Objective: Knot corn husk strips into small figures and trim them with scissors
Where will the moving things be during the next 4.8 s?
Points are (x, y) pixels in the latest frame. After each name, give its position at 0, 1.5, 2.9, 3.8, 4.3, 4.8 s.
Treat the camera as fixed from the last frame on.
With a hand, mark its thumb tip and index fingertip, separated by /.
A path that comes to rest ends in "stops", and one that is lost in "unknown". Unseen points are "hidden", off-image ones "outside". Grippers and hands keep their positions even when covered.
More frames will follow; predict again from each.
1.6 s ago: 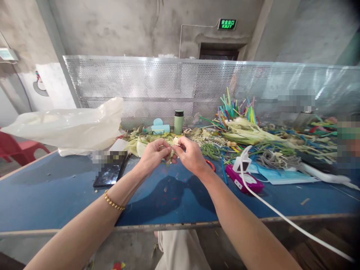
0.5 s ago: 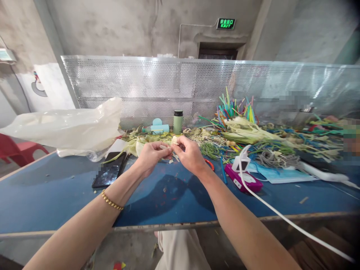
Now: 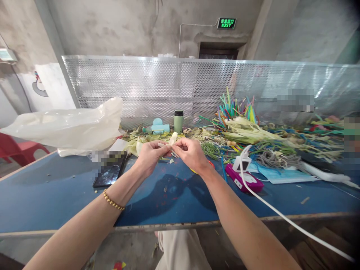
left hand: (174, 147)/(171, 148) (174, 147)/(171, 150) (176, 148)/(172, 151) (176, 153)/(175, 155) (178, 152)/(174, 153) (176, 152)/(172, 152)

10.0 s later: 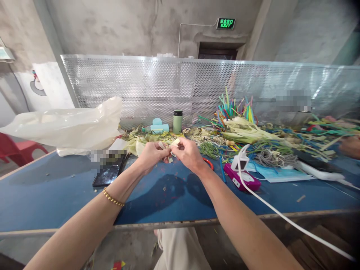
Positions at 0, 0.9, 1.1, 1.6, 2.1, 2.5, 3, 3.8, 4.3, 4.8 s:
small pale corn husk figure: (173, 145) (175, 142) (174, 144) (172, 145) (171, 146) (167, 146) (169, 135) (165, 138) (160, 132) (170, 144)
left hand: (175, 151)/(168, 154) (174, 148)/(169, 148) (172, 145)/(166, 149) (173, 150)/(169, 154) (174, 153)/(168, 155) (166, 155)/(162, 158) (168, 140)/(163, 142) (165, 144)/(160, 146) (162, 139)/(158, 141) (169, 150)/(166, 150)
right hand: (172, 148)/(174, 151) (172, 146)/(176, 149) (171, 147)/(174, 150) (170, 149)/(172, 153) (170, 149)/(173, 152) (165, 149)/(169, 153) (183, 127)/(182, 133) (194, 133)/(194, 135) (173, 140)/(177, 142) (172, 149)/(172, 148)

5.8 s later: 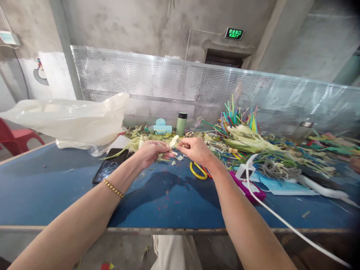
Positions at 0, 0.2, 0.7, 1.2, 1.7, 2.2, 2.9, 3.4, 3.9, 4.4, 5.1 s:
small pale corn husk figure: (173, 143) (172, 142) (169, 151) (180, 152) (171, 141) (170, 141) (178, 149) (171, 141) (170, 143) (183, 147) (171, 140)
left hand: (171, 150)/(170, 150) (170, 150)/(169, 149) (167, 156)/(168, 156) (181, 156)/(179, 156) (172, 145)/(169, 144) (169, 144)/(168, 146) (178, 152)/(177, 153) (169, 143)/(167, 145) (166, 148)/(169, 150) (183, 151)/(178, 151) (169, 144)/(169, 144)
right hand: (179, 148)/(180, 151) (180, 147)/(180, 151) (176, 151)/(173, 155) (177, 144)/(178, 146) (173, 151)/(172, 154) (175, 150)/(174, 155) (174, 144)/(175, 146) (171, 148)/(173, 154) (171, 148)/(173, 155) (179, 147)/(181, 150) (174, 147)/(172, 153)

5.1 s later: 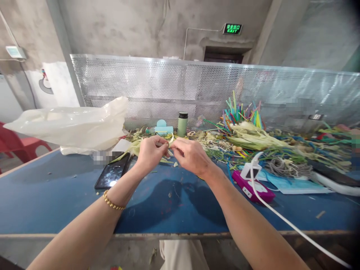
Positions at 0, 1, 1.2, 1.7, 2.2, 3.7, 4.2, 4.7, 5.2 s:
small pale corn husk figure: (170, 142) (184, 152) (179, 143) (171, 142) (172, 145) (174, 145) (173, 145) (171, 146) (176, 136)
left hand: (169, 146)/(169, 146) (184, 157)/(180, 156) (180, 149)/(176, 145) (173, 144)/(170, 145) (175, 149)/(172, 150) (176, 152)/(176, 159) (170, 151)/(169, 156) (167, 146)/(166, 149) (175, 147)/(177, 152)
right hand: (174, 149)/(173, 155) (180, 147)/(181, 149) (176, 146)/(179, 151) (175, 148)/(174, 154) (174, 147)/(171, 145) (179, 145)/(179, 149) (175, 150)/(176, 155) (173, 147)/(173, 152) (176, 143)/(178, 136)

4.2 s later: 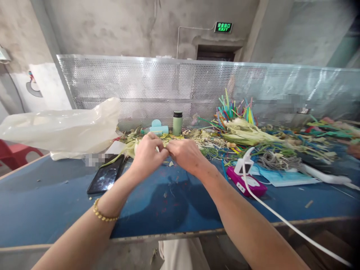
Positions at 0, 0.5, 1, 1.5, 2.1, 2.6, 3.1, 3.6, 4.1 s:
small pale corn husk figure: (166, 145) (164, 145) (168, 135) (165, 135) (166, 138) (166, 137) (163, 134) (160, 135) (163, 138)
left hand: (164, 150)/(162, 156) (160, 145)/(159, 149) (168, 146)/(170, 151) (162, 143)/(162, 147) (166, 144)/(166, 139) (171, 144)/(164, 137) (166, 142)/(165, 140) (165, 142)/(164, 145) (162, 148)/(163, 151)
right hand: (168, 150)/(170, 155) (166, 147)/(166, 152) (168, 142)/(171, 135) (168, 141)/(166, 141) (167, 142)/(168, 142) (170, 136)/(172, 142) (166, 140)/(171, 146) (168, 140)/(170, 139) (166, 148)/(167, 153)

